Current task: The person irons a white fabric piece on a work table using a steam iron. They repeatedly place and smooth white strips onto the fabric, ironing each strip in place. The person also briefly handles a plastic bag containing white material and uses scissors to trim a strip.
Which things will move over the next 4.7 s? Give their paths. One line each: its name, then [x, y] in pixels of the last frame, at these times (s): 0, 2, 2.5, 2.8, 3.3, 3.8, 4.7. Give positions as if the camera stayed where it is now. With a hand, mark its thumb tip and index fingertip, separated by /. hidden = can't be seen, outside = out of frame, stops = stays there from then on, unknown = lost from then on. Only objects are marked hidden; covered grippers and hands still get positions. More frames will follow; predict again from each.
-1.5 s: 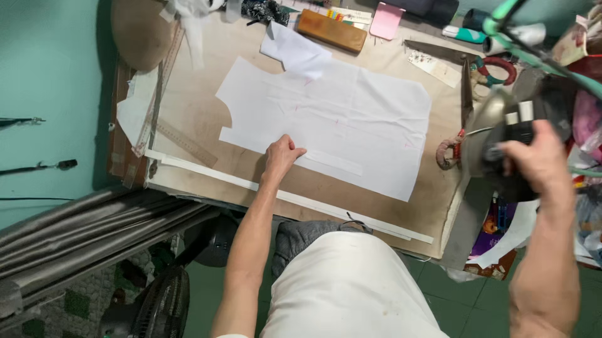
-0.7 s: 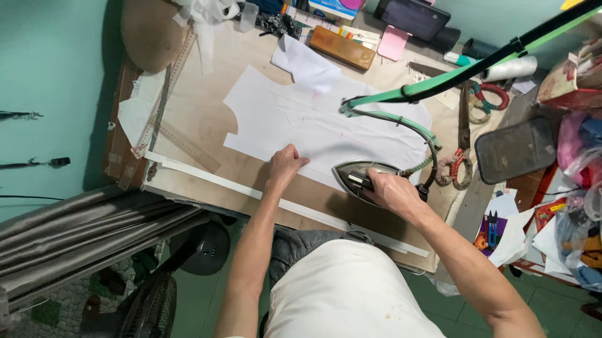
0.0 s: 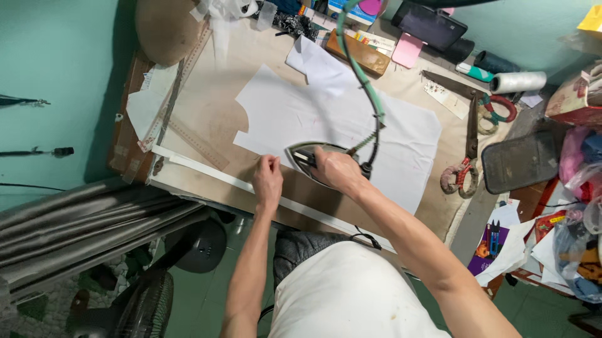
steam iron: [322, 164] [531, 164] [534, 134] stops
short white interfacing strip: hidden hidden hidden hidden hidden [288, 112] [318, 192]
left hand: [277, 159]/[275, 160] [239, 123]/[239, 122] [205, 35]/[207, 36] [175, 0]/outside [243, 32]/[242, 28] [286, 108]/[285, 95] [257, 37]/[257, 37]
right hand: [311, 170]/[321, 160] [491, 170]/[492, 167] [396, 233]/[400, 243] [397, 230]/[402, 239] [395, 239]/[405, 247] [396, 216]/[404, 216] [318, 205]/[316, 209]

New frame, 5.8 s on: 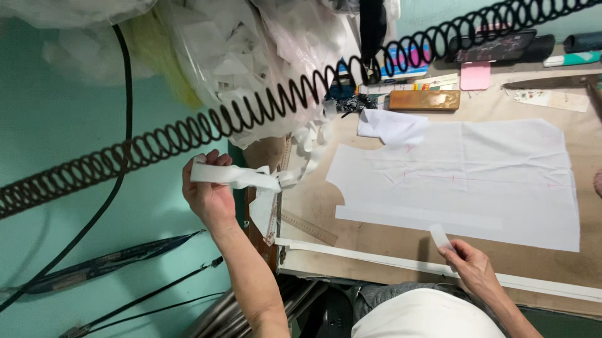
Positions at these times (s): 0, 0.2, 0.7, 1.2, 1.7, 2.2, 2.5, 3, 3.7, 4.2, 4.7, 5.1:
short white interfacing strip: [440, 238] [442, 247] [451, 243] [451, 245] [451, 239] [450, 247] [465, 235] [492, 239] outside [581, 280] [561, 247] [539, 222]
bunch of white fabric strips and scraps: [268, 175] [277, 163] [309, 145] [261, 139] [260, 135] [253, 141] [295, 115] stops
left hand: [209, 169]/[204, 157] [211, 159]/[204, 147] [295, 139]/[287, 131] [233, 140]/[235, 144] [243, 120]/[240, 116] [269, 123]/[266, 124] [312, 144]/[308, 131] [481, 230]/[487, 232] [576, 259]/[575, 255] [556, 273]/[551, 269] [536, 241]/[530, 234] [511, 219]/[499, 212]
right hand: [442, 249]/[443, 258] [442, 253]/[445, 264] [450, 251]/[451, 260] [450, 252]/[450, 260] [452, 250]/[454, 261] [449, 255]/[457, 267] [463, 242]/[461, 242] [510, 254]/[513, 252] outside outside [592, 253]/[587, 245] [570, 225]/[570, 225]

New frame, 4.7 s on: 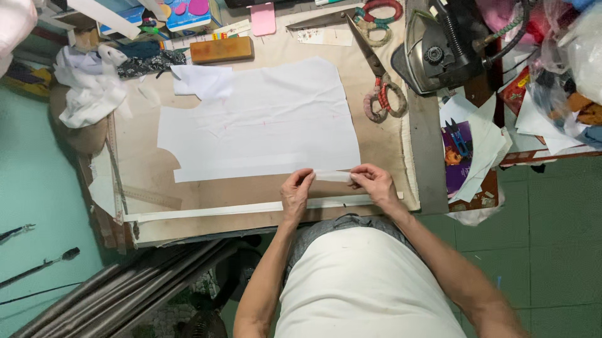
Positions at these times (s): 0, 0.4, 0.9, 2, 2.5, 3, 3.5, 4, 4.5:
short white interfacing strip: [332, 176] [329, 158] stops
left hand: [313, 174]/[311, 170] [309, 160]/[302, 155] [311, 159]/[301, 154] [310, 157]/[299, 156] [309, 158]/[297, 161] [309, 156]/[297, 160] [313, 161]/[297, 160] [311, 153]/[297, 158] [309, 152]/[297, 159]
right hand: [352, 175]/[351, 170] [348, 156]/[350, 156] [350, 153]/[352, 156] [365, 144]/[368, 143] [351, 175]/[352, 150] [344, 181]/[342, 153] stops

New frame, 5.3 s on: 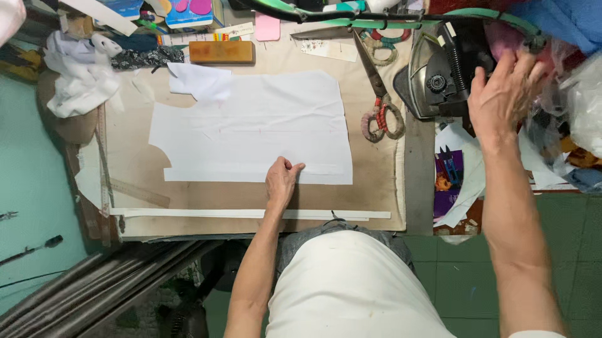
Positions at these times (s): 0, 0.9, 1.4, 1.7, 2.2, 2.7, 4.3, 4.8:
steam iron: [447, 75] [386, 139] [345, 181] [335, 179] [317, 175] [311, 180] [444, 86] [434, 83]
left hand: [301, 164]/[290, 170] [302, 165]/[290, 170] [300, 165]/[288, 170] [294, 162]/[287, 169] [274, 179]/[273, 179] [262, 187]/[260, 182] [300, 184]/[302, 179] outside
right hand: [478, 68]/[506, 56] [390, 127]/[403, 122] [347, 190]/[350, 175] [339, 189]/[340, 174] [318, 186]/[319, 172] [303, 188]/[309, 174] [435, 56]/[451, 55] outside

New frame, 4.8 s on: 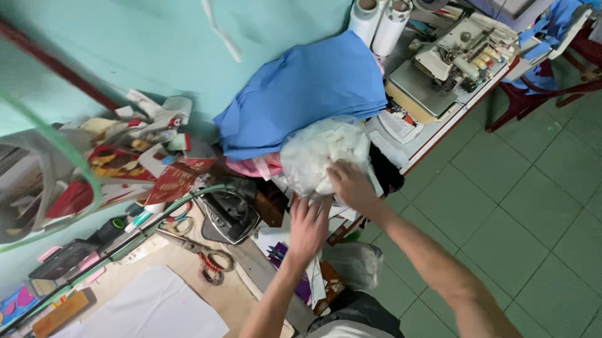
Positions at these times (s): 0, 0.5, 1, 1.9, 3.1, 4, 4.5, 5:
left hand: [319, 210]/[328, 199] [301, 180]/[296, 176] [285, 181]/[295, 178] [281, 178]/[287, 168] [280, 167]/[280, 149] [283, 178]/[287, 169] [283, 176]/[285, 164] [291, 174]/[292, 161]
right hand: [333, 182]/[327, 171] [355, 164]/[355, 155] [315, 177]/[312, 168] [346, 139]/[347, 135] [341, 128]/[338, 132] [309, 167]/[310, 169] [314, 160]/[310, 156] [328, 150]/[326, 150]

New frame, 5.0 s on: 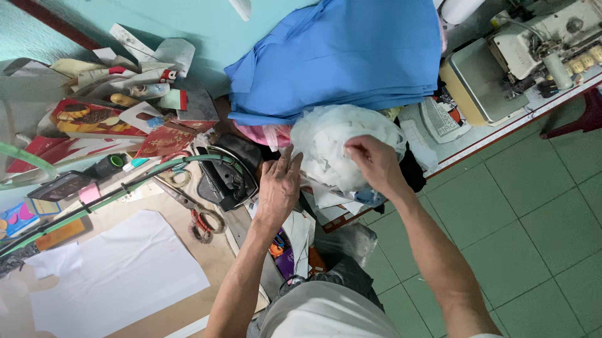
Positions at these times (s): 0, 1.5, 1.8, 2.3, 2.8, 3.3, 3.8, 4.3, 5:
short white interfacing strip: hidden hidden [286, 239] outside outside outside outside outside outside
left hand: [296, 171]/[301, 156] [333, 204]/[329, 200] [283, 277]/[286, 277] outside outside outside outside outside outside
right hand: [347, 152]/[345, 150] [368, 168]/[368, 152] [306, 268]/[292, 240] outside outside outside outside outside outside

